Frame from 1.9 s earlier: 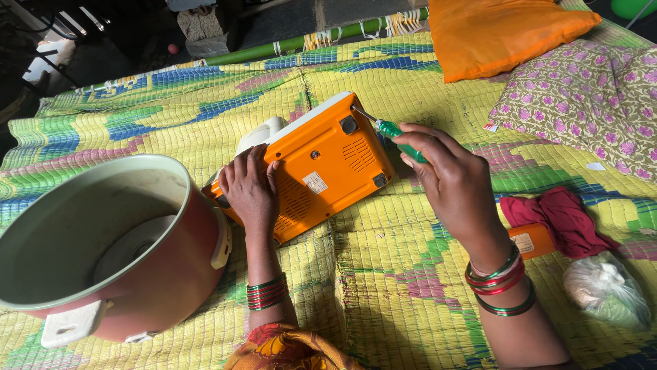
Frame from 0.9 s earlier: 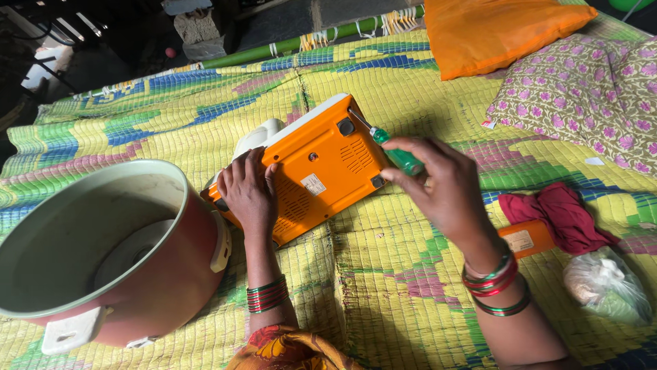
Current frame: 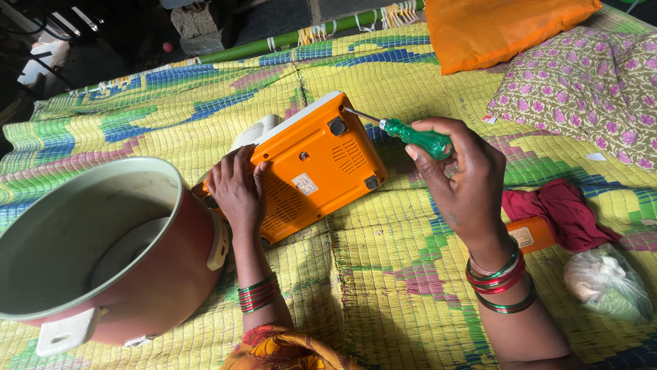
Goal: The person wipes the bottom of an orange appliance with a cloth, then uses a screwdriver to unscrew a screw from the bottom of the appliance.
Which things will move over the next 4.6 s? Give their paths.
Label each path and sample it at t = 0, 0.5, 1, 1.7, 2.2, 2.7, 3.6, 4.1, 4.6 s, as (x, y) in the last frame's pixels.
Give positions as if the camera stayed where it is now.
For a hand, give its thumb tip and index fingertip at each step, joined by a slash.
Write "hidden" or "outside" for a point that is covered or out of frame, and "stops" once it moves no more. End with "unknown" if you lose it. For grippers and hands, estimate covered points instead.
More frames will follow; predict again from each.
green-handled screwdriver: (392, 126) (381, 130) (370, 133) (375, 141) (379, 153) (393, 148) (395, 156) (470, 170) (485, 148)
left hand: (266, 160)/(250, 147) (268, 161)/(250, 147) (268, 160)/(250, 147) (273, 161)/(257, 147) (290, 167)/(265, 149) (295, 166)/(272, 149) (293, 165)/(272, 148) (295, 164)/(272, 146) (290, 163)/(273, 142)
right hand: (410, 146)/(420, 127) (394, 152)/(405, 132) (378, 164)/(385, 141) (382, 170)/(392, 144) (381, 182)/(395, 160) (398, 162)/(407, 153) (402, 167)/(411, 165) (483, 134)/(496, 142) (472, 158)/(471, 145)

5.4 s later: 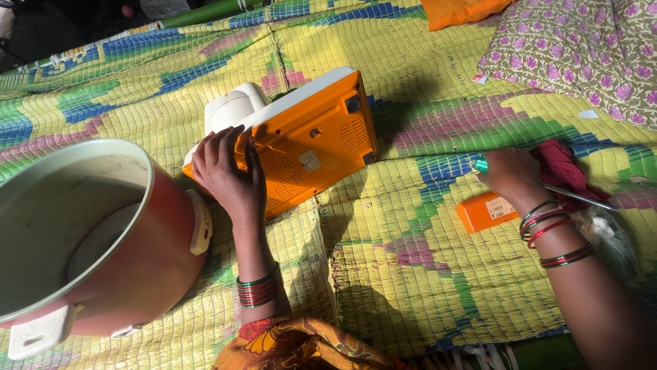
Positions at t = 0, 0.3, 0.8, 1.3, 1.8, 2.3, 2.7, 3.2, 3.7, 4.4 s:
orange and white appliance: (288, 143) (284, 144) (286, 144) (285, 147) (269, 164) (261, 167) stops
green-handled screwdriver: (534, 183) (526, 168) (513, 163) (487, 133) (381, 142) (361, 167) (345, 171) (369, 180) (380, 153) (366, 161)
small metal screw: hidden hidden hidden (466, 127) (340, 142) (318, 163) (289, 155) (265, 154) (248, 154) (256, 150)
left hand: (251, 140)/(239, 129) (248, 141)/(242, 130) (244, 140)/(237, 132) (225, 142)/(220, 136) (272, 150)/(268, 139) (316, 162)/(322, 157) (279, 155)/(290, 156) (250, 152)/(270, 160) (239, 157)/(252, 155) (243, 154)/(255, 152)
right hand: (479, 178)/(488, 168) (473, 151)/(479, 144) (455, 160)/(453, 149) (471, 132)/(471, 125) (344, 148)/(341, 139) (325, 170)/(323, 161) (328, 158)/(325, 156) (374, 179)/(379, 167) (401, 165)/(395, 139) (394, 168)/(385, 147)

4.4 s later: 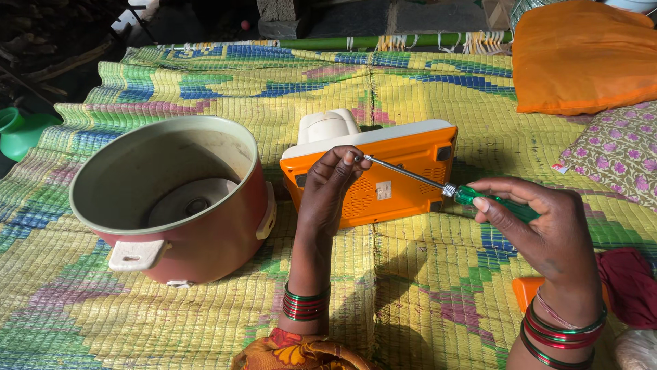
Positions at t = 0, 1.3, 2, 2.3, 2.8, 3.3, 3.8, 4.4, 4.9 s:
green-handled screwdriver: (456, 192) (452, 194) (427, 200) (410, 195) (401, 197) (399, 200) (412, 191) (419, 188) (428, 186)
small metal screw: (360, 156) (361, 160) (346, 160) (331, 149) (324, 150) (325, 154) (332, 145) (337, 141) (347, 137)
left hand: (349, 156)/(358, 158) (355, 158)/(362, 161) (341, 156)/(347, 157) (320, 148)/(331, 145) (315, 150)/(330, 144) (315, 151)/(328, 149) (321, 148)/(338, 135) stops
right hand: (482, 205)/(476, 185) (475, 208)/(473, 185) (436, 218)/(433, 194) (419, 213)/(423, 187) (410, 213)/(414, 189) (411, 216)/(408, 198) (429, 203)/(421, 190) (436, 201)/(428, 186) (445, 199)/(436, 183)

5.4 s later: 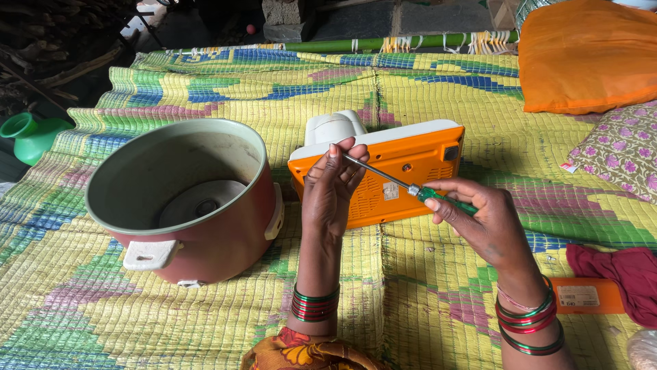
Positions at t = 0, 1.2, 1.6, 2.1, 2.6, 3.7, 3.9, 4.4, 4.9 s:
orange and white appliance: (375, 170) (375, 170) (375, 170) (375, 170) (375, 170) (376, 171) (375, 169) (373, 157) (374, 156)
green-handled screwdriver: (419, 191) (412, 189) (408, 194) (403, 196) (415, 192) (490, 183) (487, 181) (446, 176) (430, 173)
small metal screw: (342, 153) (338, 147) (333, 152) (335, 149) (341, 147) (406, 141) (407, 137) (384, 136) (378, 130)
left hand: (332, 151)/(350, 143) (327, 149)/(341, 140) (325, 151)/(336, 146) (327, 150)/(338, 143) (332, 149)/(350, 137) (335, 182)/(286, 146) (334, 170)/(285, 145) (332, 162)/(280, 145) (334, 160)/(284, 142)
right hand: (431, 206)/(426, 190) (422, 205)/(419, 184) (423, 204)/(415, 195) (415, 215)/(405, 194) (422, 210)/(417, 189) (505, 200)/(490, 180) (499, 198)/(488, 177) (451, 190)/(447, 178) (432, 184)/(437, 169)

